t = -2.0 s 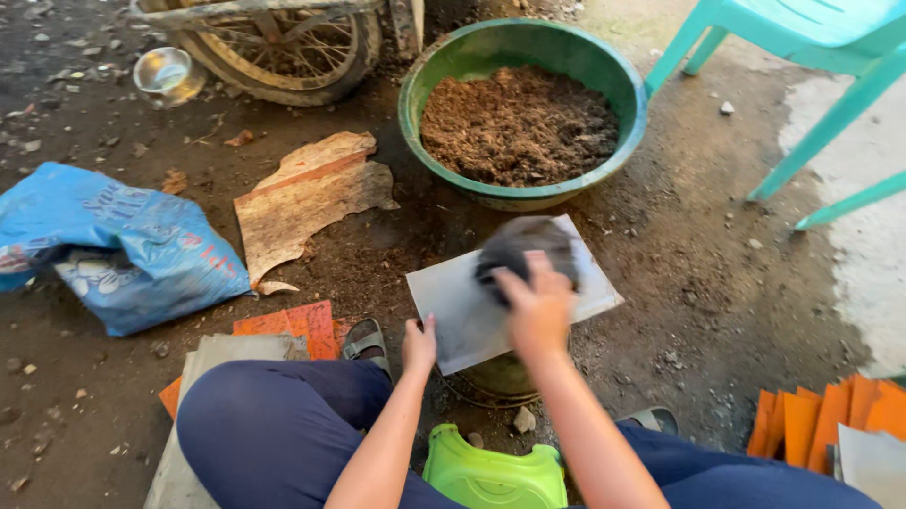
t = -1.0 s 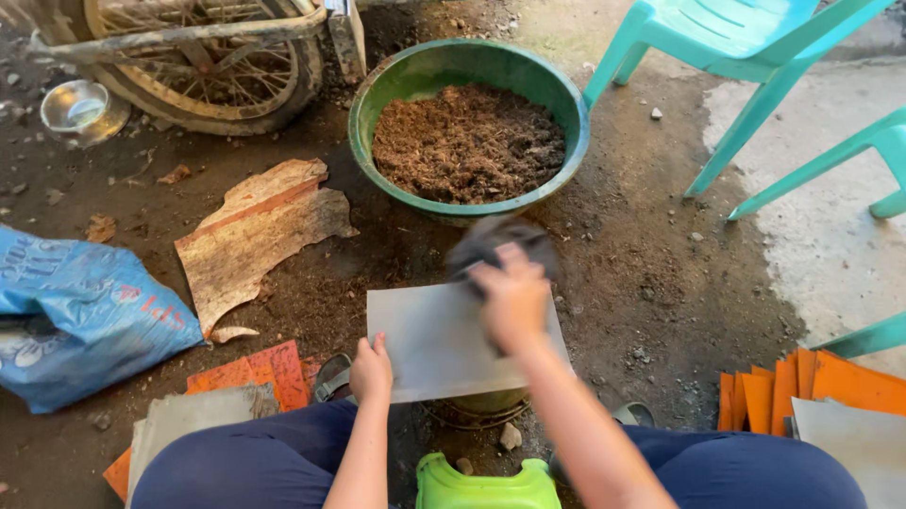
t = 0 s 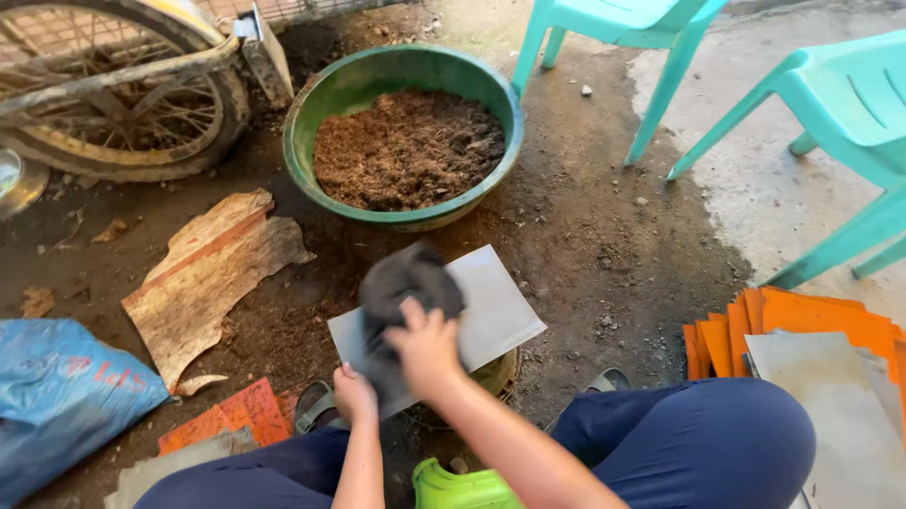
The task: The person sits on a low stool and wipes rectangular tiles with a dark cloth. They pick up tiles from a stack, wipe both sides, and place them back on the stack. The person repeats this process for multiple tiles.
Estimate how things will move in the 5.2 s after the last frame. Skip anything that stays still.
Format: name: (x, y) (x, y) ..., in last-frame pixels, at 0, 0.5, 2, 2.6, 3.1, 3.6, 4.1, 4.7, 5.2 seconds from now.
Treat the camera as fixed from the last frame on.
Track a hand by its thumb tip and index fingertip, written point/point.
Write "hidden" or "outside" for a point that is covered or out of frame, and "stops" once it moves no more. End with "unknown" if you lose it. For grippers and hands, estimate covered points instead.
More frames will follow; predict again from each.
dark cloth: (406, 304) (576, 304) (603, 247) (599, 193) (506, 157) (593, 219) (500, 314) (566, 278) (555, 295)
grey rectangular tile: (446, 325) (436, 325) (451, 286) (472, 244) (451, 258) (448, 268) (447, 271) (460, 265) (407, 283)
left hand: (340, 351)/(345, 361) (334, 332)/(322, 336) (360, 304)/(359, 301) (380, 296)/(374, 286) (385, 262)/(345, 224) (425, 214)/(414, 177) (421, 221)/(407, 191) (430, 209)/(425, 199) (295, 260)/(289, 260)
right hand: (415, 357)/(397, 338) (580, 295)/(574, 263) (604, 233)/(599, 188) (601, 189)/(584, 156) (509, 197)/(482, 176) (614, 212)/(583, 179) (496, 317)/(497, 283) (578, 295)/(583, 254) (576, 289)/(565, 260)

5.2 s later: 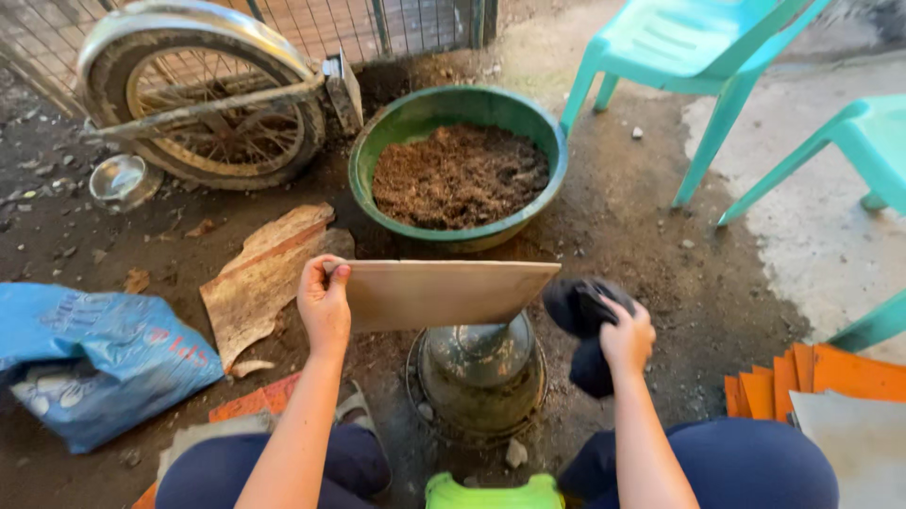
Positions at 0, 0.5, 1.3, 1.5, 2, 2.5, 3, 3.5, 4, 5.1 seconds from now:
dark cloth: (586, 325) (588, 296) (602, 353) (608, 335) (417, 317) (592, 275) (523, 253) (479, 284) (620, 312) (404, 344)
grey rectangular tile: (442, 294) (472, 316) (466, 325) (467, 327) (474, 319) (472, 344) (466, 346) (470, 348) (448, 338) (471, 349)
left hand: (347, 262)/(342, 261) (369, 302)/(364, 300) (446, 423)/(460, 412) (438, 437)/(459, 407) (435, 379)/(431, 371) (428, 388)/(426, 386) (415, 370)/(407, 383) (426, 355)/(426, 361) (390, 314)/(371, 319) (405, 386)/(397, 380)
right hand: (608, 322)/(599, 291) (601, 309)/(603, 271) (615, 344)/(627, 317) (623, 332)/(642, 301) (437, 365)/(412, 349) (588, 303)/(579, 282) (524, 297)/(503, 274) (525, 334)/(506, 312) (640, 309)/(644, 281) (422, 364)/(405, 354)

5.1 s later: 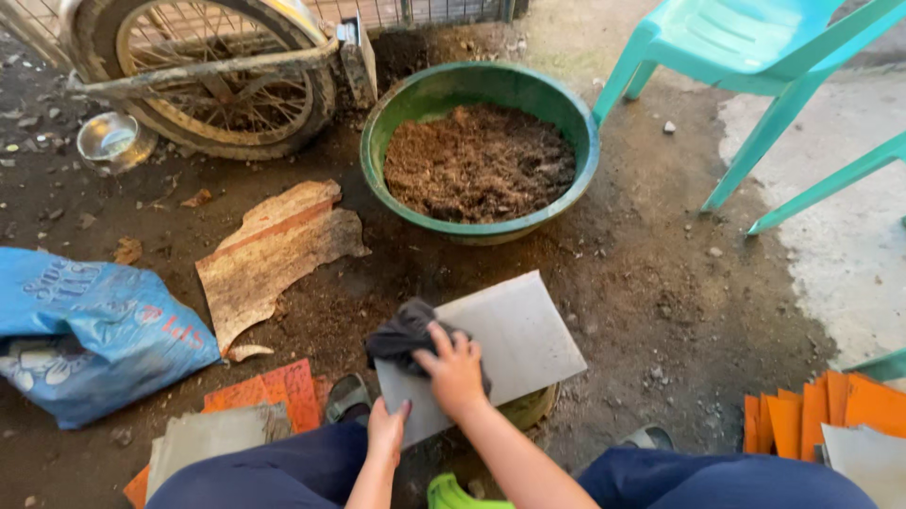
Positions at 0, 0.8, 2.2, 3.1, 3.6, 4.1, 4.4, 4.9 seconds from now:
dark cloth: (415, 342) (457, 315) (476, 328) (488, 284) (517, 288) (596, 319) (641, 327) (646, 324)
grey rectangular tile: (484, 351) (503, 352) (491, 355) (477, 355) (480, 338) (484, 336) stops
left hand: (413, 386)/(404, 378) (407, 329)/(382, 312) (413, 359)/(404, 353) (400, 359)/(405, 360) (403, 357)/(411, 356) (416, 361)/(422, 367) (427, 376)/(425, 383) (465, 357)/(450, 335)
right hand: (432, 365)/(416, 354) (478, 366)/(455, 347) (474, 366)/(462, 335) (485, 302)/(482, 301) (518, 311)/(513, 304) (603, 330)/(596, 312) (646, 324)/(645, 295) (653, 324)/(657, 294)

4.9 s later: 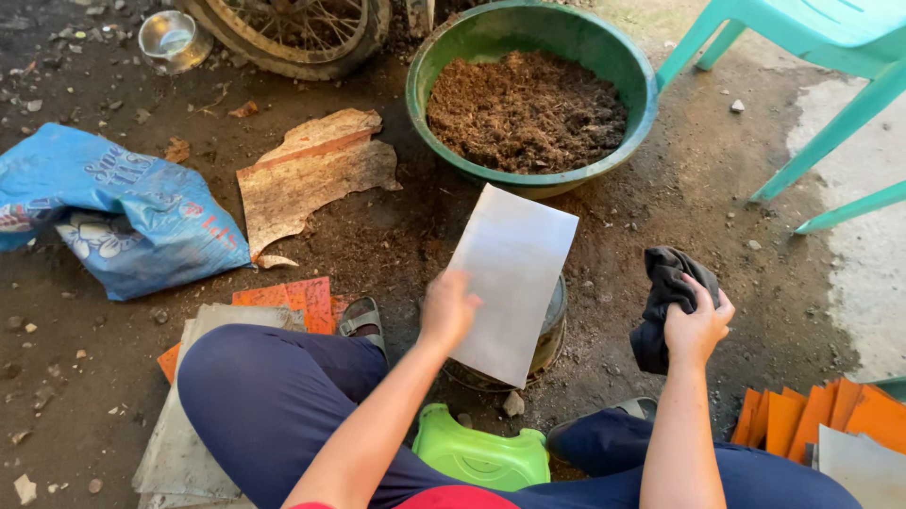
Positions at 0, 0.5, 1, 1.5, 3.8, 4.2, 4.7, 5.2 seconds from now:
dark cloth: (668, 301) (653, 297) (586, 277) (617, 275) (518, 284) (526, 283) (531, 261) (541, 274)
grey rectangular tile: (507, 283) (517, 296) (517, 297) (512, 301) outside hidden hidden hidden
grey rectangular tile: (219, 328) (219, 328) (219, 328) (219, 328) (219, 328) (200, 401) (194, 403) (208, 396)
left hand: (481, 297)/(469, 274) (537, 430)/(537, 430) (453, 272)/(437, 267) (435, 303)/(426, 304) unknown
right hand: (675, 299)/(687, 270) (660, 297)/(671, 267) (595, 297)/(591, 268) (615, 289)/(608, 264) outside (514, 295)/(518, 239) (516, 289)/(516, 248) (520, 299)/(523, 254)

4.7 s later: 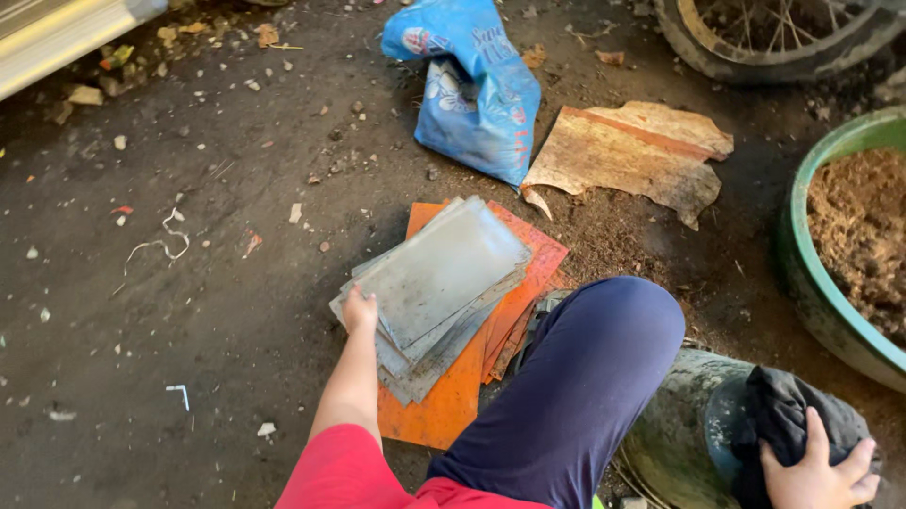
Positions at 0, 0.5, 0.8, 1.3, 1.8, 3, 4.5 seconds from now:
dark cloth: (804, 427) (802, 449) (775, 436) outside outside outside outside
grey rectangular tile: (437, 271) (443, 272) (451, 275) (579, 117) (773, 416) (742, 440) (772, 422)
left hand: (377, 284)/(356, 272) (357, 255)/(356, 269) (363, 253)/(367, 266) (414, 15)/(419, 3) (701, 261)/(698, 273) (667, 358)/(658, 364) outside
right hand: (762, 436)/(814, 407) (757, 449)/(813, 419) (756, 449)/(799, 409) outside outside outside outside

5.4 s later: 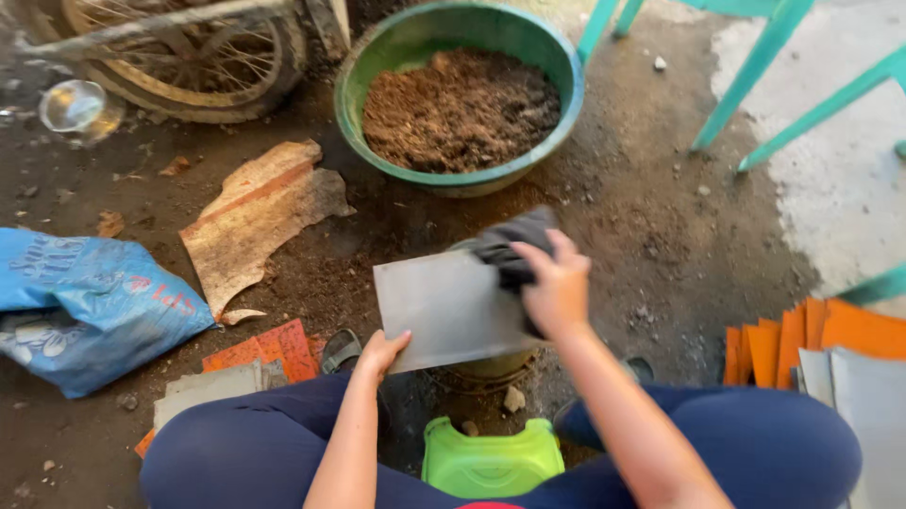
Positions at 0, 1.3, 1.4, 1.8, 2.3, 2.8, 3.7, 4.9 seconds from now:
dark cloth: (515, 254) (566, 230) (625, 223) (468, 271) (497, 259) (624, 284) (534, 188) (721, 102)
grey rectangular tile: (460, 307) (463, 310) (463, 308) (460, 312) (449, 300) (459, 297) (451, 264) (529, 198)
left hand: (419, 323)/(408, 320) (396, 319)/(387, 319) (395, 319)/(385, 318) (395, 316)/(388, 318) (395, 312)/(388, 314) (372, 287)/(375, 289) (376, 265)/(377, 264) (463, 260)/(439, 253)
right hand: (535, 286)/(518, 250) (549, 223)/(547, 220) (586, 218)/(580, 213) (478, 292)/(459, 282) (513, 293)/(494, 280) (630, 286)/(619, 254) (542, 214)/(521, 199) (669, 123)/(645, 99)

